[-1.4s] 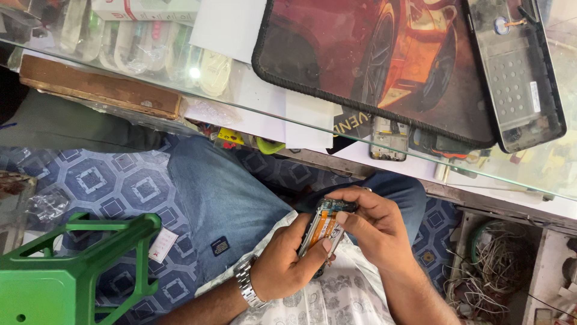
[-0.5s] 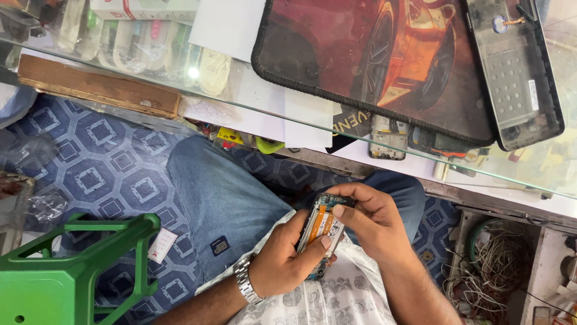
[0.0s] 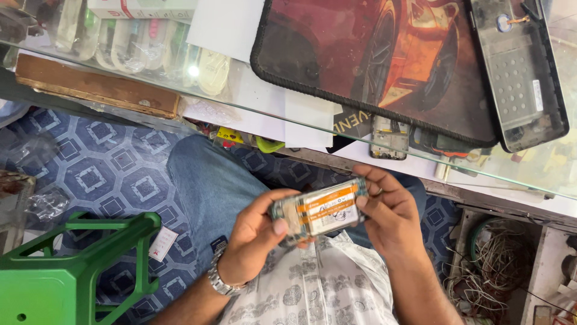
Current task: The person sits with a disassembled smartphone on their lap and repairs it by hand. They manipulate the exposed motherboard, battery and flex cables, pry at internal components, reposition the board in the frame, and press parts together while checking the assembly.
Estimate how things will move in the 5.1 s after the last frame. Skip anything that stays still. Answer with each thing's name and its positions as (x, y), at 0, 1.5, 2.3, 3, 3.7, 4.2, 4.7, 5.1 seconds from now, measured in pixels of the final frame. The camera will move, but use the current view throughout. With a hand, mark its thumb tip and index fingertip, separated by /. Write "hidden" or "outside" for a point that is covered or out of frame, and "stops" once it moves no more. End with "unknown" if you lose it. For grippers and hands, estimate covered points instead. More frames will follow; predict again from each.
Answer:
opened smartphone with exposed battery and orange flex cables: (319, 212) (331, 213) (327, 215) (323, 216) (319, 219) stops
small teal circuit board: (362, 195) (327, 254) (319, 252) (314, 253) (309, 255) stops
left hand: (283, 226)/(298, 199) (303, 206)/(314, 188) (311, 205)/(312, 190) (310, 205)/(311, 192) (307, 208)/(306, 196) (309, 206)/(304, 202) (300, 206)/(307, 195) (303, 208)/(302, 206)
right hand: (361, 200)/(356, 171) (332, 236)/(326, 209) (327, 238)/(321, 211) (321, 241)/(318, 218) (316, 246)/(316, 224) (317, 245)/(312, 221) stops

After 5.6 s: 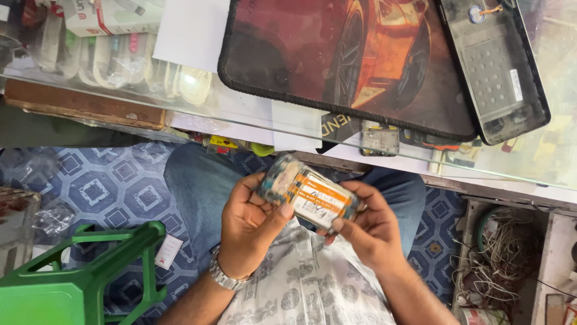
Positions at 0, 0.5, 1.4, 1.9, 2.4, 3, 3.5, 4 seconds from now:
opened smartphone with exposed battery and orange flex cables: (309, 192) (318, 232) (310, 228) (311, 230) (316, 231) (317, 233) (317, 232) (315, 240)
small teal circuit board: (355, 210) (329, 193) (319, 193) (319, 195) (320, 196) (322, 195) (323, 197) (317, 207)
left hand: (283, 208)/(273, 179) (313, 248)/(325, 222) (320, 243)/(314, 229) (320, 243)/(316, 226) (310, 230)/(309, 234) (311, 228)/(316, 226) (309, 224)/(318, 210) (313, 218)/(318, 213)
right hand: (339, 223)/(343, 187) (346, 210)/(352, 178) (321, 211)/(325, 202) (322, 212)/(328, 202) (323, 213)/(328, 205) (330, 214)/(333, 203) (339, 206)/(341, 198) (327, 217)/(331, 209)

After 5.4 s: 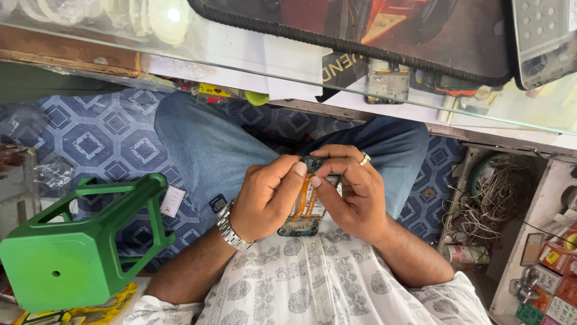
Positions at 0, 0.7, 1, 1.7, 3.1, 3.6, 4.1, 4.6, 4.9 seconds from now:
opened smartphone with exposed battery and orange flex cables: (307, 197) (316, 194) (314, 193) (312, 194) (313, 193) (315, 191) (321, 193) (327, 193) (327, 191)
small teal circuit board: (313, 163) (326, 164) (321, 163) (321, 165) (322, 163) (323, 155) (323, 162) (329, 161) (336, 156)
left hand: (301, 168)/(305, 175) (312, 193)/(318, 165) (312, 200)/(317, 162) (319, 193)/(316, 173) (318, 201)/(317, 165) (313, 182)/(303, 155) (312, 176)/(310, 169) (316, 178)/(317, 170) (322, 180)/(318, 159)
right hand: (316, 179)/(320, 174) (354, 164)/(353, 155) (339, 169)/(341, 160) (330, 183)/(333, 172) (335, 169)/(340, 163) (338, 168)/(340, 161) (330, 168)/(333, 159) (341, 159)/(342, 149) (345, 157)/(346, 147)

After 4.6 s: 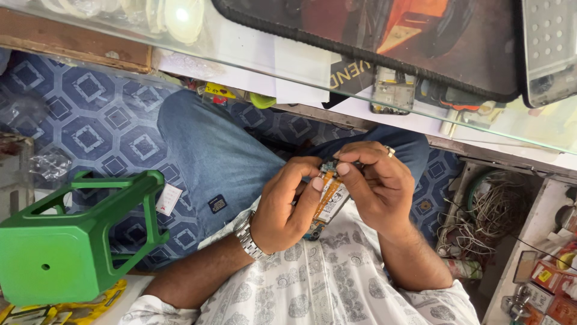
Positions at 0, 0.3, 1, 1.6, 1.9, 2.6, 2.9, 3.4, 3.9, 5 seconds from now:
opened smartphone with exposed battery and orange flex cables: (329, 199) (329, 196) (307, 110) (321, 78) (322, 75) (305, 68) stops
small teal circuit board: (331, 167) (338, 163) (373, 158) (355, 171) (346, 172) (343, 214) (347, 230) (346, 246) (332, 220) (339, 209)
left hand: (318, 183)/(319, 176) (324, 186)/(320, 164) (295, 114)/(300, 101) (320, 99)/(319, 66) (310, 95)/(314, 64) (329, 230)/(331, 205) (332, 252)/(330, 227) (332, 265)/(331, 239) (327, 239)/(325, 207) (324, 221)/(332, 193)
right hand: (343, 166)/(345, 157) (347, 164)/(348, 155) (386, 156)/(383, 149) (368, 171)/(364, 163) (361, 171)/(355, 163) (350, 227)/(345, 208) (355, 242)/(360, 219) (359, 251)/(361, 230) (354, 229)/(351, 208) (353, 210)/(355, 194)

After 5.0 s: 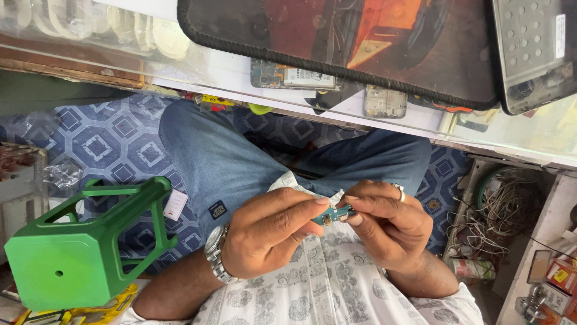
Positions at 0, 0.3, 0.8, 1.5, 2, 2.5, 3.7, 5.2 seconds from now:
opened smartphone with exposed battery and orange flex cables: (293, 76) (293, 76) (293, 76) (293, 76) (293, 76) (293, 76) (293, 76) (307, 86)
small teal circuit board: (333, 215) (332, 212) (333, 206) (332, 205) (331, 204) (330, 202) (329, 197) (348, 184)
left hand: (318, 228)/(324, 200) (316, 223)/(323, 198) (313, 216)/(325, 192) (312, 213)/(324, 189) (313, 214)/(324, 188) (313, 209)/(325, 186) (311, 201)/(324, 182) (302, 108)/(294, 90)
right hand: (348, 216)/(349, 200) (346, 215)/(349, 201) (346, 213)/(350, 199) (345, 212)/(350, 200) (342, 211)/(346, 198) (342, 208)/(349, 195) (341, 199)/(348, 188) (362, 184)/(352, 177)

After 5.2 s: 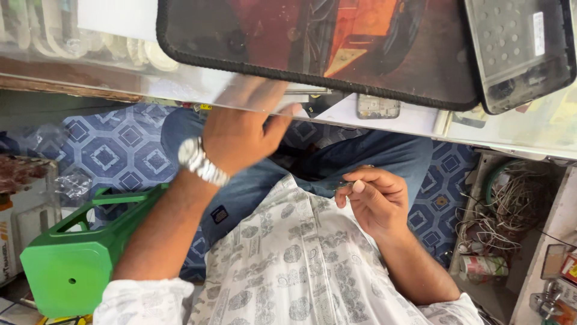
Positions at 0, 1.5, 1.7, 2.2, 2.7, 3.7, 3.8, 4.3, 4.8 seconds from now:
opened smartphone with exposed battery and orange flex cables: (298, 91) (295, 200) (294, 215) (300, 229) (302, 232) (302, 237) stops
small teal circuit board: (347, 185) (350, 186) (341, 187) (346, 196) (344, 192) (314, 206) (312, 205) (306, 204) (305, 206)
left hand: (295, 112)/(286, 95) (301, 223)/(301, 173) (294, 217)/(300, 190) (303, 229)/(306, 196) (305, 232)/(308, 206) (310, 236)/(309, 211) stops
right hand: (361, 185)/(351, 178) (358, 192)/(361, 180) (350, 198)/(350, 182) (355, 202)/(355, 189) (360, 202)/(357, 196) (329, 213)/(330, 203) (327, 212)/(328, 202) (320, 207)/(321, 195) (322, 207)/(323, 199)

